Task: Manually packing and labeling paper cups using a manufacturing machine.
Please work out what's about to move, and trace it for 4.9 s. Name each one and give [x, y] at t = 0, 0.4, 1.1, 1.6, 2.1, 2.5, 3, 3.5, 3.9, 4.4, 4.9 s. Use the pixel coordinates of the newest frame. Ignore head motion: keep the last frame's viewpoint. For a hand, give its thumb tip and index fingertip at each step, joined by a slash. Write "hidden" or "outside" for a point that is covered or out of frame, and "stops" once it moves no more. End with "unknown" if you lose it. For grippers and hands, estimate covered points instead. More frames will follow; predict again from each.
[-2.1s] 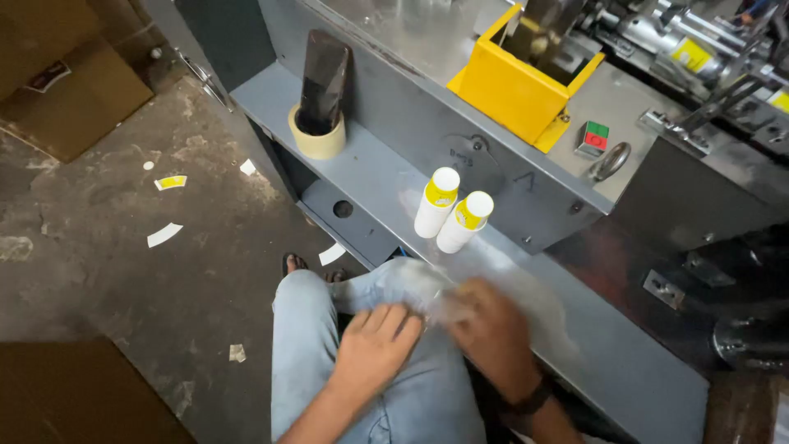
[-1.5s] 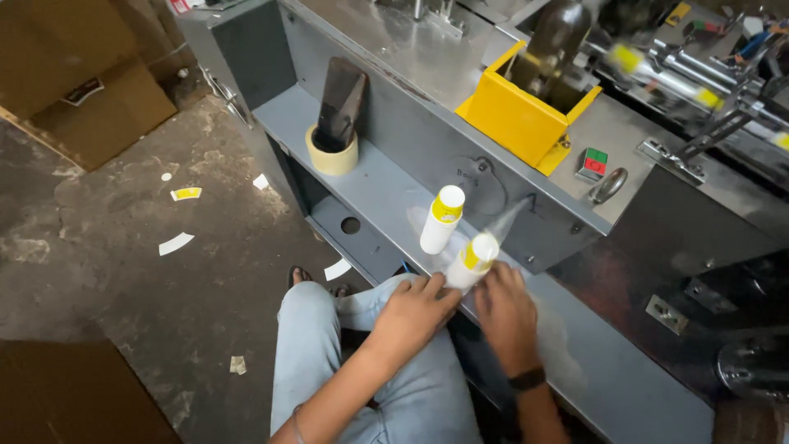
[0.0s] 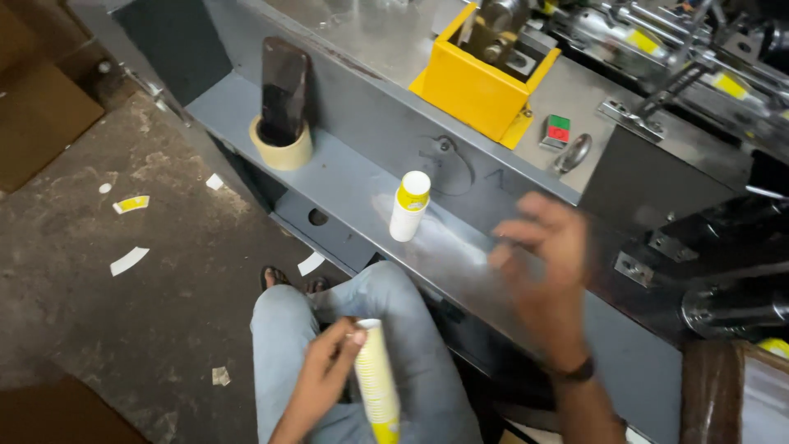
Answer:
stack of yellow and white paper cups: [376, 382] [347, 361] hidden hidden hidden hidden hidden hidden hidden hidden hidden
clear plastic sleeve: [376, 382] [347, 361] hidden hidden hidden hidden hidden hidden hidden hidden hidden
left hand: [361, 337]/[359, 349] [309, 321]/[323, 324] [447, 412]/[452, 402] [375, 313]/[380, 318] [364, 322]/[373, 325] [366, 321]/[370, 326] stops
right hand: [502, 248]/[507, 234] [563, 125]/[561, 143] [547, 131]/[559, 158] [548, 144]/[558, 167] [550, 142]/[555, 169] [542, 148]/[566, 137] [557, 154]/[578, 100] [563, 145]/[607, 106] [539, 155]/[643, 102] [535, 155]/[595, 122] [541, 151]/[559, 132]

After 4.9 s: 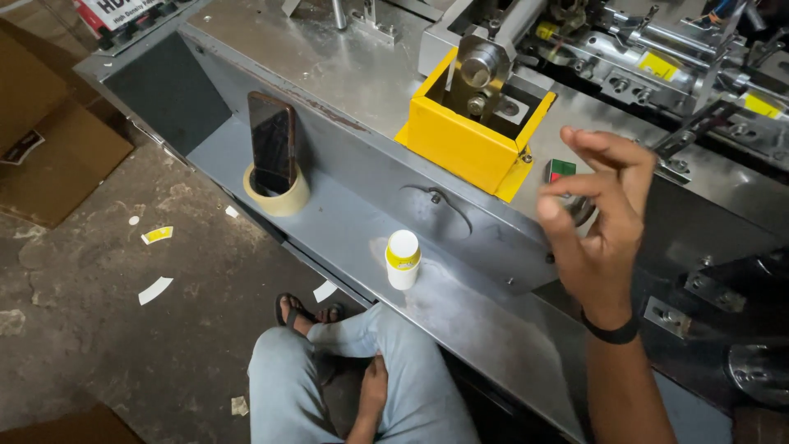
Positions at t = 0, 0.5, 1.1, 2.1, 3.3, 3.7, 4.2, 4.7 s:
right hand: [538, 202]/[558, 180] [535, 207]/[577, 157] [554, 186]/[557, 185] [552, 189]/[549, 203] [490, 203]/[515, 207] [525, 190]/[540, 193] [535, 180]/[550, 190] [531, 182]/[544, 192]

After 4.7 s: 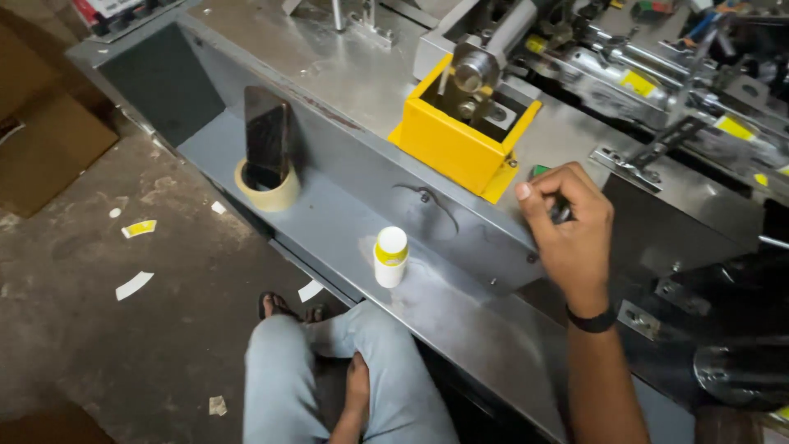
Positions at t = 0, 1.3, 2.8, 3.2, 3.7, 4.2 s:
right hand: [521, 185]/[533, 195] [526, 187]/[539, 200] [530, 186]/[543, 198] [531, 185]/[542, 199] [537, 191]/[549, 202] [534, 191]/[545, 203]

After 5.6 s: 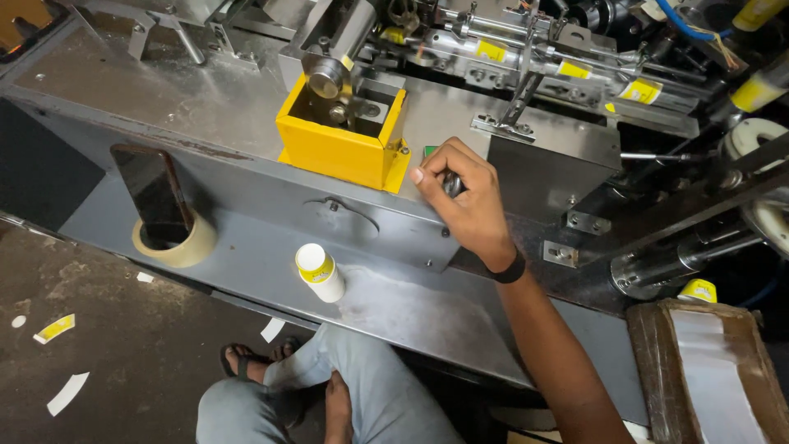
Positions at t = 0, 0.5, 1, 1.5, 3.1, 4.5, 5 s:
right hand: [416, 174]/[429, 182] [415, 173]/[429, 181] [416, 172]/[428, 180] [416, 172]/[429, 179] [416, 170]/[428, 178] outside unknown

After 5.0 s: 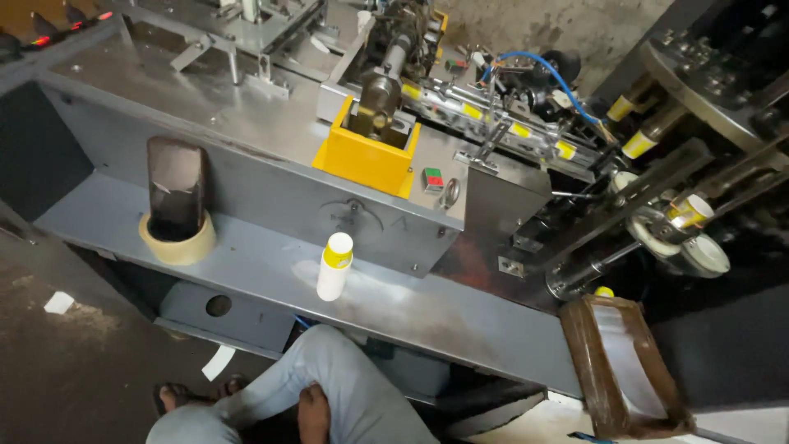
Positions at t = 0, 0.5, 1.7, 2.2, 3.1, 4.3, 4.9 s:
stack of yellow and white paper cups: hidden hidden [388, 279] [359, 270] stops
clear plastic sleeve: hidden hidden hidden hidden hidden [653, 326] [323, 431]

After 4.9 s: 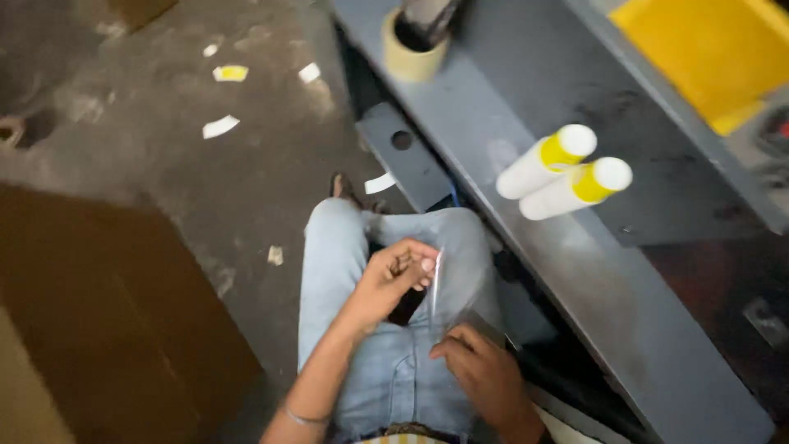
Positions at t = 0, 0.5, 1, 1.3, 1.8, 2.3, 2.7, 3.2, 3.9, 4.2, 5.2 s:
stack of yellow and white paper cups: [576, 189] [576, 189] [576, 189] [576, 189] [576, 189] [576, 189] [577, 163] [546, 283] [468, 344] [465, 358] hidden
clear plastic sleeve: [444, 302] [444, 317] [489, 262] [458, 258] [465, 294] [473, 308] [628, 149] [567, 289] [492, 349] [482, 363] hidden
left hand: [430, 262]/[438, 258] [427, 270]/[412, 281] [466, 325]/[464, 321] [435, 297]/[427, 317] [444, 304]/[438, 306] [458, 306]/[453, 298] [568, 213]/[598, 192] [482, 297]/[483, 274] [502, 321]/[503, 320] [491, 345]/[494, 343] unknown
right hand: [446, 356]/[438, 352] [449, 356]/[445, 351] [486, 282]/[496, 277] [479, 281]/[487, 275] [474, 335]/[468, 335] [474, 324]/[482, 316] [637, 176]/[639, 153] [469, 339]/[480, 330] [618, 368]/[626, 344] outside outside

